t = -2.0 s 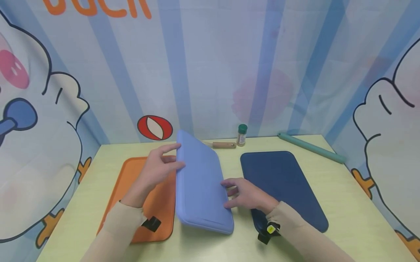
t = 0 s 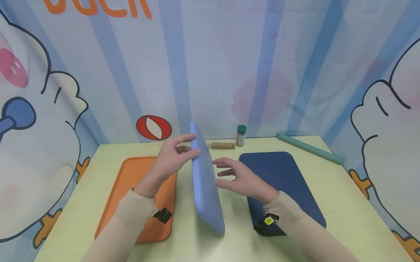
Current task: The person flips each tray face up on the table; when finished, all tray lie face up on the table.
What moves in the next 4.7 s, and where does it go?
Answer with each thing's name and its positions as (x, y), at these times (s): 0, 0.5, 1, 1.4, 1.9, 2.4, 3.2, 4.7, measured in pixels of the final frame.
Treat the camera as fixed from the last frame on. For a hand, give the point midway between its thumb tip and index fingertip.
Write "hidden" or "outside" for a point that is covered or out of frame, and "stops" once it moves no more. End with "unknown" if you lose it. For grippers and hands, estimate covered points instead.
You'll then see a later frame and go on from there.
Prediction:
light blue tray: (206, 180) (208, 178) (211, 178) (214, 176) (210, 178) (209, 179) (209, 177) (213, 175)
left hand: (200, 142) (203, 140) (207, 139) (210, 139) (217, 141) (220, 142) (209, 145) (187, 178)
right hand: (212, 168) (201, 163) (199, 166) (205, 169) (210, 169) (213, 167) (224, 165) (238, 166)

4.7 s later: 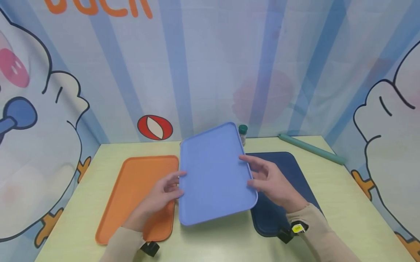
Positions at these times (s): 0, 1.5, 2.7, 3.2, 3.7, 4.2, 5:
light blue tray: (214, 175) (211, 180) (214, 187) (214, 188) stops
left hand: (188, 178) (184, 180) (186, 185) stops
right hand: (239, 166) (240, 184) (242, 191) (241, 191) stops

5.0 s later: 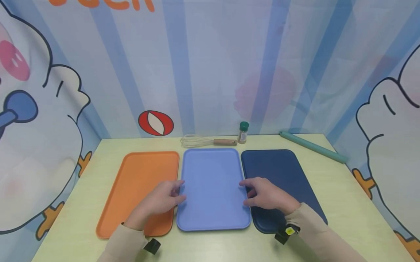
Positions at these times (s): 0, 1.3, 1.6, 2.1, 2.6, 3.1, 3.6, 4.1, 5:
left hand: (187, 184) (189, 184) (188, 184) (187, 183) (203, 181) (230, 180) (246, 178) (255, 178) (261, 175)
right hand: (238, 189) (236, 189) (236, 189) (236, 189) (247, 181) (264, 177) (283, 177) (295, 179) (298, 185)

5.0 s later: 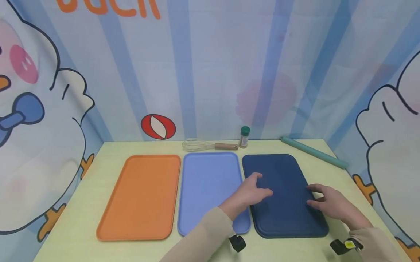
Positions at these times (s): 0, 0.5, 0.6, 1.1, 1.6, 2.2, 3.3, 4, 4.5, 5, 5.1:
left hand: (262, 179) (263, 181) (263, 181) (265, 180) (263, 179) (264, 177) (266, 175) (259, 171) (255, 170) stops
right hand: (298, 189) (297, 188) (297, 188) (296, 186) (296, 185) (296, 188) (294, 189) (295, 188) (293, 187) (276, 183) (271, 184)

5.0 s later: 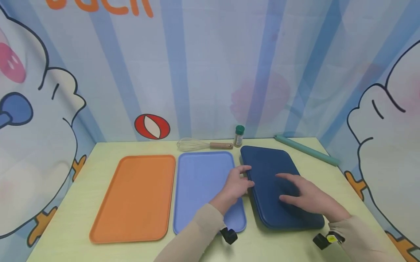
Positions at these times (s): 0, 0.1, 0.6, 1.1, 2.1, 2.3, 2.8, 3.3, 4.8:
dark navy tray: (278, 186) (278, 186) (278, 185) (279, 183) (278, 180) (278, 178) (276, 176) (278, 176) (290, 176)
left hand: (249, 171) (250, 171) (250, 169) (252, 168) (254, 162) (255, 161) (256, 158) (254, 153) (273, 151)
right hand: (271, 181) (266, 183) (251, 189) (250, 196) (253, 187) (254, 185) (257, 184) (262, 177) (284, 160)

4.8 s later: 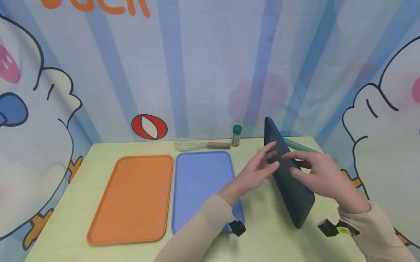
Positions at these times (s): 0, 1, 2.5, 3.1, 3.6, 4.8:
dark navy tray: (287, 175) (285, 176) (291, 170) (288, 167) (282, 168) (277, 176)
left hand: (270, 150) (276, 142) (253, 167) (253, 178) (247, 178) (245, 182)
right hand: (281, 159) (281, 158) (312, 155) (314, 157) (306, 163) (296, 177)

